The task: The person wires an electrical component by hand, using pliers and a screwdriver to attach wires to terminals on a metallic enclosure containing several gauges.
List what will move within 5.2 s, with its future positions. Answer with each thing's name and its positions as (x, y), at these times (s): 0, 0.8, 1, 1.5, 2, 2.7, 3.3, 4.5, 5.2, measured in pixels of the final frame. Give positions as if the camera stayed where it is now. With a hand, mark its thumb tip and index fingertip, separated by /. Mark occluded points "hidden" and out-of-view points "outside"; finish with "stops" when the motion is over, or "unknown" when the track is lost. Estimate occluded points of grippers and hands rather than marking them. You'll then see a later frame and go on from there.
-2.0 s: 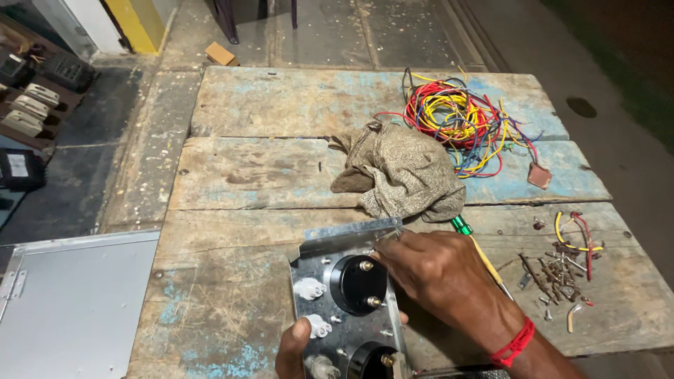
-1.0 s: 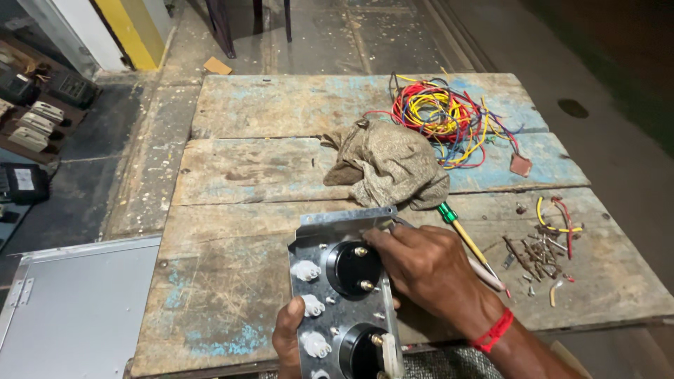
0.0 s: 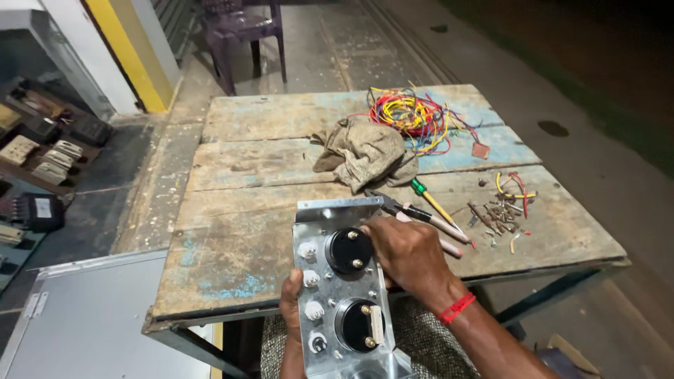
right hand: (370, 236)/(367, 227) (382, 239)/(372, 223) (373, 233)/(375, 225) (380, 241)/(373, 228) (377, 239)/(372, 222) (378, 240)/(371, 229) (379, 243)/(372, 229) (381, 245)/(369, 228) (379, 240)/(372, 229)

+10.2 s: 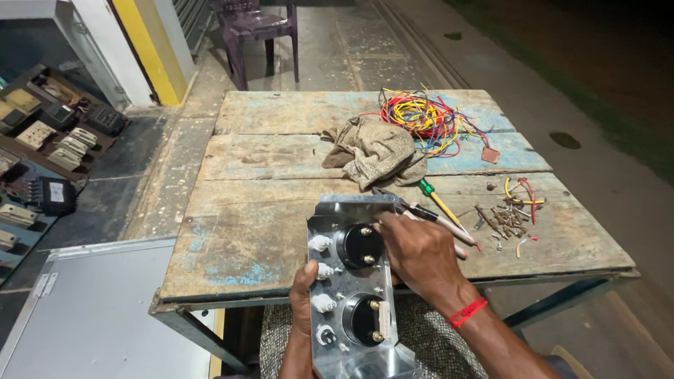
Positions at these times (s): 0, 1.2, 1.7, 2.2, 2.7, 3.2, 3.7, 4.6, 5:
metal gauge panel with two black meters: (354, 283) (354, 282) (354, 282) (355, 284) (356, 282) (356, 282) (358, 284) (340, 276) (340, 278)
left hand: (312, 261)/(338, 251) (315, 262)/(338, 252) (315, 262)/(339, 249) (316, 266)/(342, 254) (318, 264)/(345, 253) (317, 261)/(342, 252) (321, 262)/(349, 252) (294, 261)/(343, 232) (294, 259)/(349, 233)
right hand: (384, 232)/(382, 225) (387, 232)/(378, 221) (390, 236)/(380, 223) (386, 232)/(384, 228) (389, 235)/(380, 221) (391, 238)/(382, 223) (390, 240)/(384, 225) (410, 231)/(424, 207) (414, 219)/(420, 226)

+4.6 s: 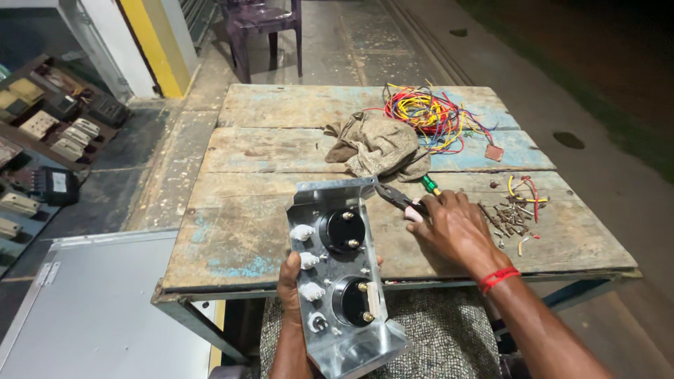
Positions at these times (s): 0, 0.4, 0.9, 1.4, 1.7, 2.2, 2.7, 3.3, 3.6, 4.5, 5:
metal gauge panel with two black meters: (339, 271) (339, 272) (320, 268) (326, 271) (332, 274) (346, 281) (349, 291) (339, 271) (342, 276) (353, 280) (353, 278)
pliers with pale pink handles: (421, 213) (421, 219) (419, 257) (419, 262) (415, 256) (420, 262) (427, 285) (428, 261) (425, 260) (433, 269) (421, 269)
left hand: (293, 254)/(344, 227) (293, 252)/(350, 228) (277, 245)/(322, 227) (293, 243)/(331, 229) (303, 247)/(340, 238) (331, 255)/(346, 216) (345, 272)/(358, 217) (304, 239)/(342, 228) (316, 241)/(355, 231) (336, 249)/(366, 242) (333, 245)/(368, 239)
right hand: (411, 227)/(426, 204) (416, 216)/(421, 223) (417, 286)/(409, 275) (447, 287)/(423, 241) (443, 272)/(422, 230) (437, 274)/(430, 235) (448, 314)/(434, 304) (455, 277)/(437, 241) (452, 274)/(437, 232) (456, 287)/(451, 260) (449, 289)/(437, 255)

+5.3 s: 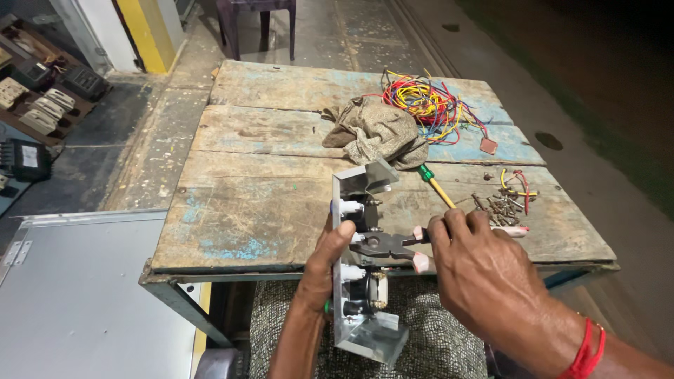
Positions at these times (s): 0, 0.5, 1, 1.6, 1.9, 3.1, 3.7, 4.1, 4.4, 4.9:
metal gauge panel with two black meters: (360, 259) (363, 271) (364, 264) (367, 268) (364, 263) (364, 267) (361, 263) (363, 271) (368, 274) (373, 277)
pliers with pale pink handles: (424, 247) (436, 279) (430, 253) (433, 272) (428, 257) (432, 255) (439, 256) (444, 214) (444, 209) (449, 223)
left hand: (349, 227)/(364, 206) (366, 242)/(366, 197) (354, 226)/(374, 217) (361, 230)/(376, 207) (352, 224)/(377, 217) (361, 232)/(372, 206) (349, 228)/(373, 227) (346, 239)/(380, 236) (359, 243)/(382, 223) (369, 247)/(378, 215)
right hand: (449, 259)/(443, 234) (445, 307)/(434, 307) (457, 272)/(447, 237) (452, 291)/(450, 273) (458, 289)/(451, 251) (457, 269)/(455, 244) (461, 276)/(458, 251) (474, 233)/(465, 203) (465, 221)/(463, 188) (471, 239)/(473, 223)

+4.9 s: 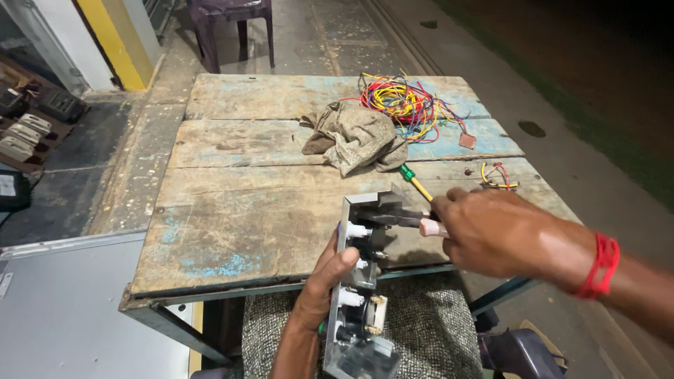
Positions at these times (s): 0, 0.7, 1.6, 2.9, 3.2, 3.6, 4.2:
metal gauge panel with two black meters: (358, 282) (356, 281) (357, 281) (341, 273) (350, 273) (356, 283) (365, 289)
pliers with pale pink handles: (431, 222) (431, 220) (432, 214) (449, 219) (441, 217) (439, 224) (448, 249)
left hand: (350, 253)/(361, 219) (349, 250)/(361, 222) (351, 250)/(366, 226) (287, 245)/(366, 231) (314, 250)/(363, 235) (348, 269)/(363, 224) (364, 279)/(377, 219)
right hand: (452, 237)/(455, 221) (450, 235)/(445, 207) (446, 223)/(443, 191) (473, 237)/(464, 204) (463, 228)/(462, 203) (461, 248)/(460, 216) (459, 270)/(452, 265)

